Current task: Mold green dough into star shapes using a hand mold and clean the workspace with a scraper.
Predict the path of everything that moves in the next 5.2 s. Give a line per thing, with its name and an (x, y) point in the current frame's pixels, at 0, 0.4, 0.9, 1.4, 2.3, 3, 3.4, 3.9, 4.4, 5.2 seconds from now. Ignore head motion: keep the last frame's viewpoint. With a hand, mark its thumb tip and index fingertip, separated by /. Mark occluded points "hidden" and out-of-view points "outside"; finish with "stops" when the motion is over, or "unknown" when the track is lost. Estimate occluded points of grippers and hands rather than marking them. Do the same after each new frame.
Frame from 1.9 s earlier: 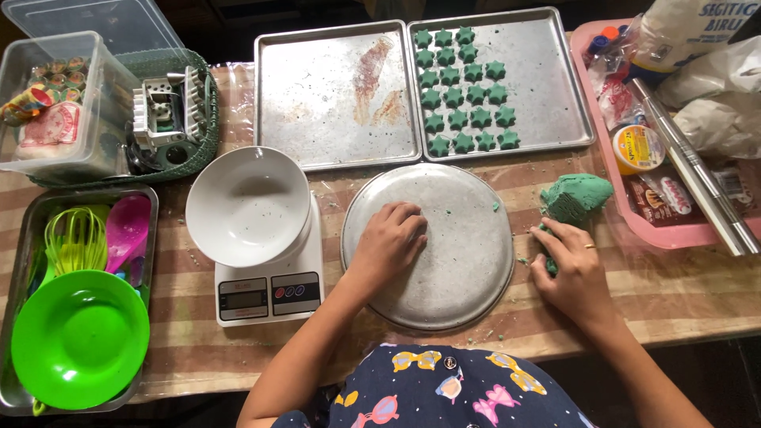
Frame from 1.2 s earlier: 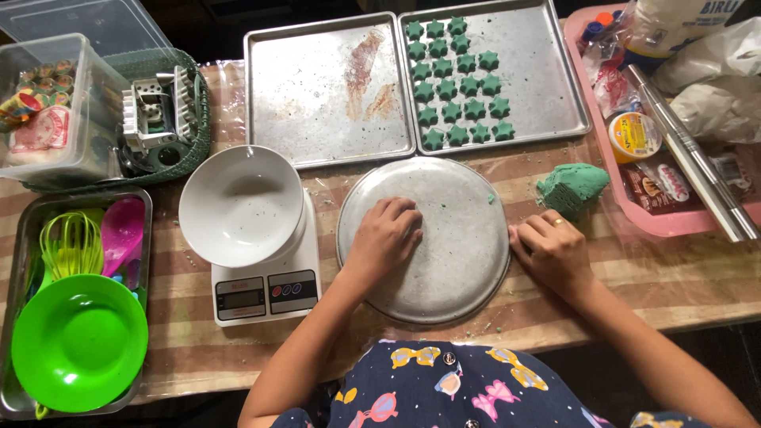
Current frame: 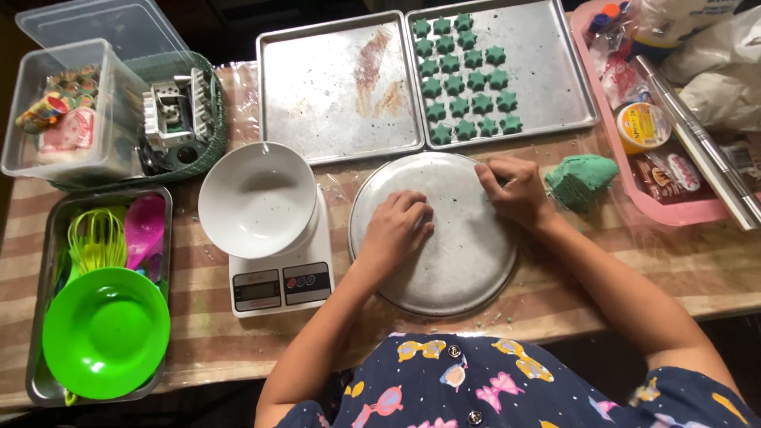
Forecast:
small green dough ball: (480, 195) (450, 208) (493, 210) (538, 212) (532, 216) (546, 209) (556, 204) (520, 176) (500, 163) (493, 148)
left hand: (430, 227)/(428, 217) (427, 227)/(426, 215) (428, 227)/(427, 218) (429, 227)/(428, 218) (430, 228)/(429, 217) (429, 228)/(429, 216) (491, 228)/(501, 205) (555, 170)/(575, 129) (468, 90)/(497, 110) (479, 116)/(496, 74)
right hand: (475, 165)/(495, 186) (433, 200)/(447, 206) (472, 182)/(488, 203) (511, 208)/(509, 186) (534, 197)/(528, 183) (509, 208)/(527, 223) (563, 155)/(544, 153) (536, 178)/(587, 110) (511, 204)/(476, 106) (514, 149)/(477, 122)

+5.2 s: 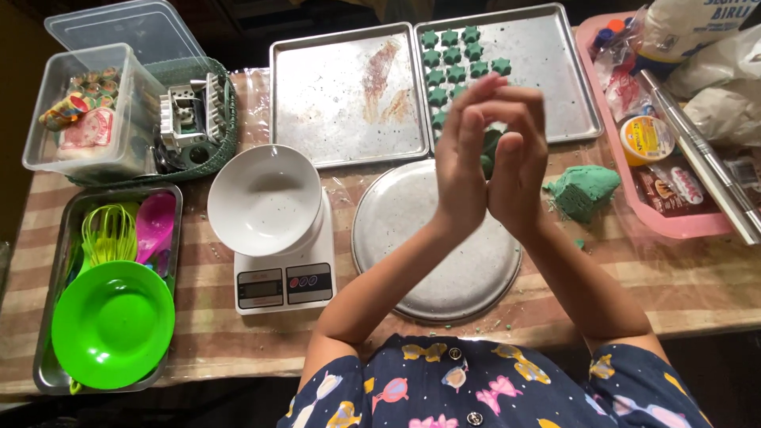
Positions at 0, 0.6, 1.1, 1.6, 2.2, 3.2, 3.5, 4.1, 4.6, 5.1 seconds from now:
small green dough ball: (490, 152) (342, 199) (128, 269) (163, 248) (179, 235) (198, 221) (205, 219) (290, 219) (278, 220) (268, 223)
left hand: (476, 121)/(495, 84) (342, 156)/(358, 194) (28, 249)/(120, 276) (92, 221)/(168, 256) (113, 205)/(177, 242) (139, 192)/(194, 228) (146, 187)/(198, 224) (271, 177)/(295, 222) (265, 175)/(291, 220) (252, 175)/(284, 222)
right hand: (507, 152)/(475, 128) (405, 202)/(395, 184) (323, 278)/(296, 280) (319, 294)/(291, 289) (458, 284)/(436, 273) (451, 287)/(426, 279) (450, 275)/(440, 268) (529, 198)/(531, 188) (551, 233)/(549, 219) (563, 251)/(554, 237)

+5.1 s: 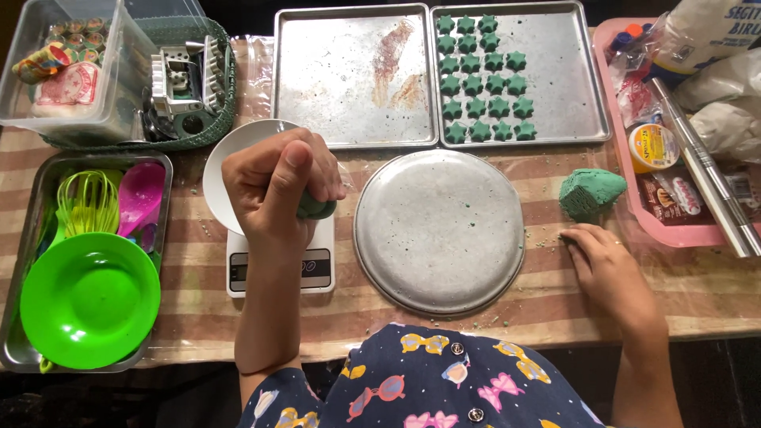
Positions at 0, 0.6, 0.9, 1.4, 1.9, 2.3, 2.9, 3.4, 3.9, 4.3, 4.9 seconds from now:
small green dough ball: (314, 202) (326, 198) (372, 206) (395, 202) (474, 219) (471, 220) (315, 176) (271, 205) stops
large green dough lump: (591, 193) (591, 193) (591, 193) (591, 193) (591, 193) (591, 193) (591, 193) (591, 193) (591, 193) (591, 193) (601, 172)
left hand: (301, 146)/(321, 202) (318, 148)/(334, 197) (381, 159)/(391, 186) (383, 148)/(411, 167) (452, 159)/(502, 148) (463, 164)/(502, 145) (342, 135)/(356, 160) (290, 157)/(288, 137) (527, 231)/(534, 208) (602, 227)/(603, 157) (612, 186)/(601, 163)
right hand: (571, 249)/(562, 234) (577, 243)/(567, 237) (543, 200)/(537, 197) (417, 199)/(398, 201) (498, 248)/(462, 208) (481, 244)/(464, 197) (597, 202)/(578, 158) (684, 189)/(671, 183) (691, 194)/(711, 177) (692, 181)/(699, 167) unknown

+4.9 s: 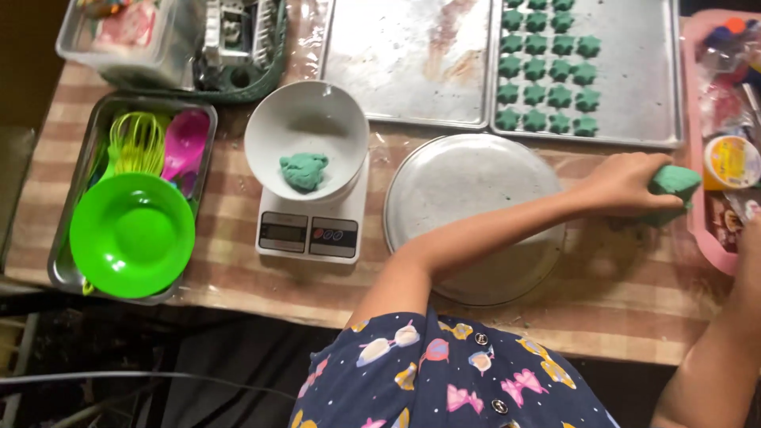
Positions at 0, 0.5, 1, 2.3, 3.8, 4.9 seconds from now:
large green dough lump: (668, 190) (654, 205) (661, 213) (651, 218) (651, 218) (649, 209)
white plastic spatula scraper: hidden (757, 212) (691, 212) (650, 232) (684, 239) (707, 212)
green dough wedge: hidden hidden hidden (626, 223) (319, 137) (319, 137)
left hand: (678, 207)/(668, 180) (645, 236)/(640, 189) (630, 239)/(615, 210) (626, 213)/(623, 212) (635, 195)/(670, 206) (639, 228)/(641, 187)

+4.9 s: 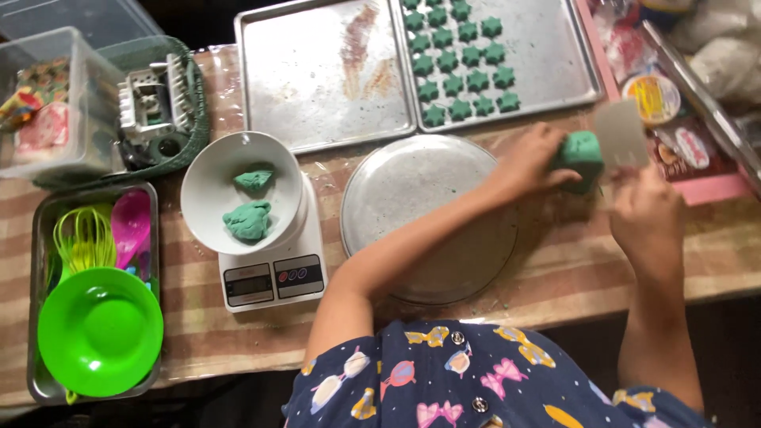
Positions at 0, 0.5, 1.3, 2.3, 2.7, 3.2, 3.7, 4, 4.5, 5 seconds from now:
white plastic spatula scraper: (624, 149) (590, 149) (573, 169) (582, 169) (597, 168) (591, 144) (576, 162) (567, 174) (584, 169) (597, 178)
left hand: (574, 179)/(565, 141) (552, 165)/(543, 158) (571, 178)/(569, 175) (398, 135)/(416, 156) (544, 157)/(525, 151) (531, 183)/(523, 178) (529, 187)/(525, 190) (527, 187)/(536, 181) (567, 180)/(579, 178) (457, 151)/(458, 160)
right hand: (630, 186)/(623, 179) (596, 172)/(611, 179) (581, 193)/(586, 209) (589, 188)/(584, 210) (600, 185)/(596, 213) (603, 187)/(603, 178) (584, 188)/(598, 195) (573, 196)/(591, 207) (586, 198)/(592, 222) (600, 197)/(592, 225)

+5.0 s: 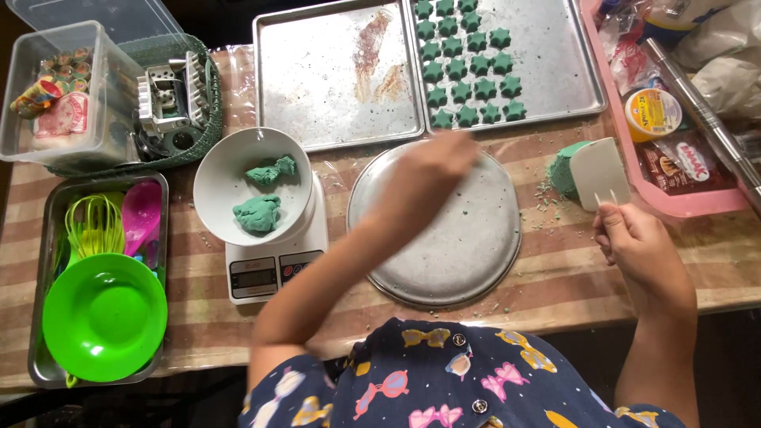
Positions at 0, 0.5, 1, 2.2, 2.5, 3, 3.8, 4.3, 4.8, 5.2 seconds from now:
large green dough lump: (570, 169) (570, 169) (570, 169) (588, 159) (576, 174) (576, 174) (572, 176) (563, 178) (570, 178) (569, 175)
white plastic spatula scraper: (603, 184) (599, 182) (605, 178) (646, 169) (635, 169) (633, 170) (618, 172) (592, 169) (603, 169) (595, 167)
left hand: (470, 150)/(470, 159) (245, 184)/(257, 187) (468, 160)/(492, 164) (614, 182)/(585, 136) (561, 200)/(575, 151) (548, 187)/(559, 159) (551, 197)/(549, 173) (533, 184)/(529, 176) (588, 220)/(545, 176) (566, 198)/(549, 155)
right hand: (605, 203)/(596, 230) (601, 200)/(595, 229) (607, 198)/(599, 223) (641, 190)/(626, 212) (632, 190)/(619, 214) (629, 190)/(617, 215) (624, 200)/(608, 209) (598, 194)/(607, 205) (609, 189)/(623, 206) (604, 195)/(611, 198)

